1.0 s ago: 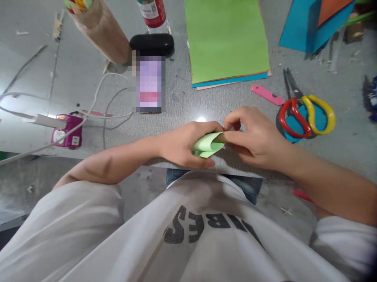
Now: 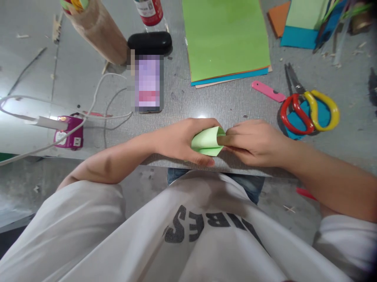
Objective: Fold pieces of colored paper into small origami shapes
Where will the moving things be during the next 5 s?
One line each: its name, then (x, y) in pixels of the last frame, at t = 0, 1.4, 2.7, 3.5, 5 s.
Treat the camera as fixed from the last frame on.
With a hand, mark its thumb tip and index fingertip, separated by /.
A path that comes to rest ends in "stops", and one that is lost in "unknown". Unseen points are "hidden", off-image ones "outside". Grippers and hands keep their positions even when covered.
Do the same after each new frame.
light green folded paper: (209, 141) (212, 142) (211, 140) (211, 141) (215, 135)
left hand: (213, 172)/(216, 140) (214, 167)/(222, 135) (211, 160)/(217, 148) (215, 160)/(220, 149) (213, 155)/(227, 128)
right hand: (220, 148)/(212, 147) (225, 151)/(206, 157) (223, 147)/(223, 138) (221, 149)/(220, 145) (220, 144)/(223, 136)

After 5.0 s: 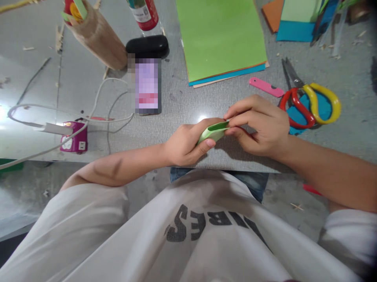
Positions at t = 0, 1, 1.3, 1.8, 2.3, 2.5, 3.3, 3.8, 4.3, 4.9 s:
left hand: (213, 152)/(226, 125) (211, 153)/(230, 127) (215, 140)/(220, 130) (211, 131)/(211, 131) (218, 151)/(217, 127) (220, 141)/(213, 130) (211, 161)/(210, 134) (213, 149)/(208, 139) (212, 142)/(208, 134) (213, 146)/(208, 137)
right hand: (219, 142)/(221, 134) (223, 138)/(223, 135) (222, 133)/(228, 130) (224, 132)/(228, 137) (225, 133)/(232, 135) (225, 132)/(230, 135) (228, 133)/(227, 124) (224, 136)/(222, 124) (225, 129)/(224, 122) (227, 129)/(228, 126)

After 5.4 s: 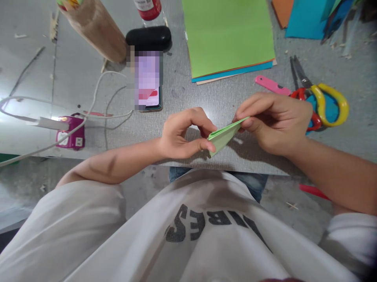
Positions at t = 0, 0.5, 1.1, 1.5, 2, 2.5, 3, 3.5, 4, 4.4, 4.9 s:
light green folded paper: (224, 136) (225, 135) (227, 139) (225, 130) (225, 111) (227, 85) (237, 90) (228, 87) (238, 99) (223, 121) (226, 124)
left hand: (221, 156)/(215, 132) (219, 141)/(214, 137) (219, 140)/(208, 143) (217, 130)/(206, 138) (210, 106)/(198, 124) (223, 95)/(196, 115) (231, 111)/(211, 126) (231, 111)/(212, 128) (229, 126)/(215, 113) (233, 145)/(224, 137) (234, 137)/(222, 134)
right hand: (235, 135)/(238, 125) (228, 138)/(236, 132) (235, 126)/(235, 129) (238, 119)/(239, 124) (236, 108)/(249, 119) (313, 59)/(261, 95) (208, 119)/(217, 129) (275, 64)/(255, 98) (235, 103)/(237, 111) (224, 126)/(222, 98) (227, 127)/(217, 110)

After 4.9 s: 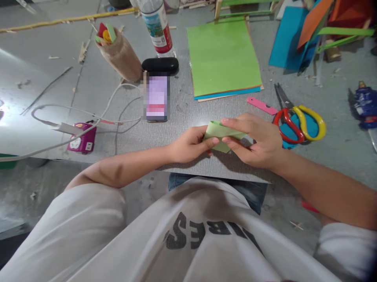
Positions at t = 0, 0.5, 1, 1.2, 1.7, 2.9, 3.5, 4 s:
light green folded paper: (222, 135) (221, 137) (220, 139) (217, 131) (214, 126) (207, 126) (209, 121) (209, 121)
left hand: (228, 145)/(220, 143) (227, 144)/(215, 145) (228, 143)/(215, 147) (224, 129)/(214, 141) (206, 114)/(202, 107) (208, 124)/(196, 92) (199, 118)/(193, 82) (205, 123)/(197, 81)
right hand: (224, 137)/(214, 123) (224, 138)/(215, 124) (225, 139)/(216, 124) (223, 129)/(228, 132) (219, 135)/(225, 135) (216, 143)/(222, 125) (221, 129)/(221, 121) (218, 133)/(210, 115)

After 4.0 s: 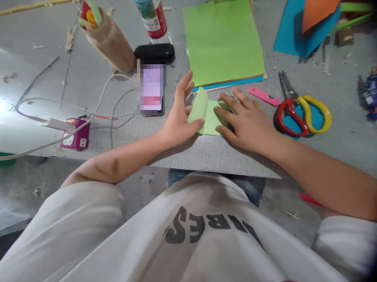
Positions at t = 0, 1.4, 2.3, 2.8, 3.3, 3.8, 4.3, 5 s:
light green folded paper: (208, 114) (217, 116) (219, 116) (218, 116) (215, 111) (216, 105) (211, 103) (215, 109)
left hand: (204, 116)/(195, 69) (214, 148)/(211, 130) (213, 134)/(210, 105) (210, 132)/(208, 104) (214, 135)/(208, 109) (216, 132)/(211, 94) (206, 123)/(207, 121) (195, 119)/(211, 118)
right hand: (217, 127)/(209, 107) (219, 126)/(209, 112) (222, 125)/(223, 101) (232, 94)/(241, 94) (221, 114)/(232, 115) (220, 118)/(215, 106) (212, 124)/(205, 115) (227, 114)/(228, 82)

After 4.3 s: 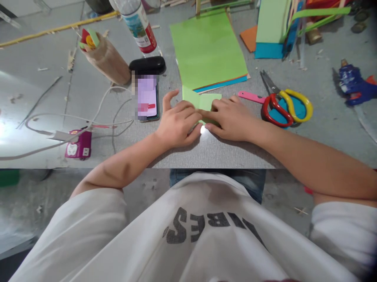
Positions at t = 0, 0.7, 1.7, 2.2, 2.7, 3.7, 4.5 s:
light green folded paper: (202, 104) (206, 109) (210, 123) (206, 115) (207, 116) (206, 118) (209, 116)
left hand: (199, 123)/(200, 122) (189, 121)/(204, 118) (211, 134)/(205, 127) (210, 128)/(203, 124) (210, 130)/(208, 132) (208, 137)/(217, 138) (205, 139)/(218, 135)
right hand: (205, 124)/(198, 116) (217, 113)/(215, 85) (221, 117)/(222, 109) (221, 127)/(228, 124) (222, 120)/(235, 126) (220, 132)/(224, 135) (222, 128)/(221, 131)

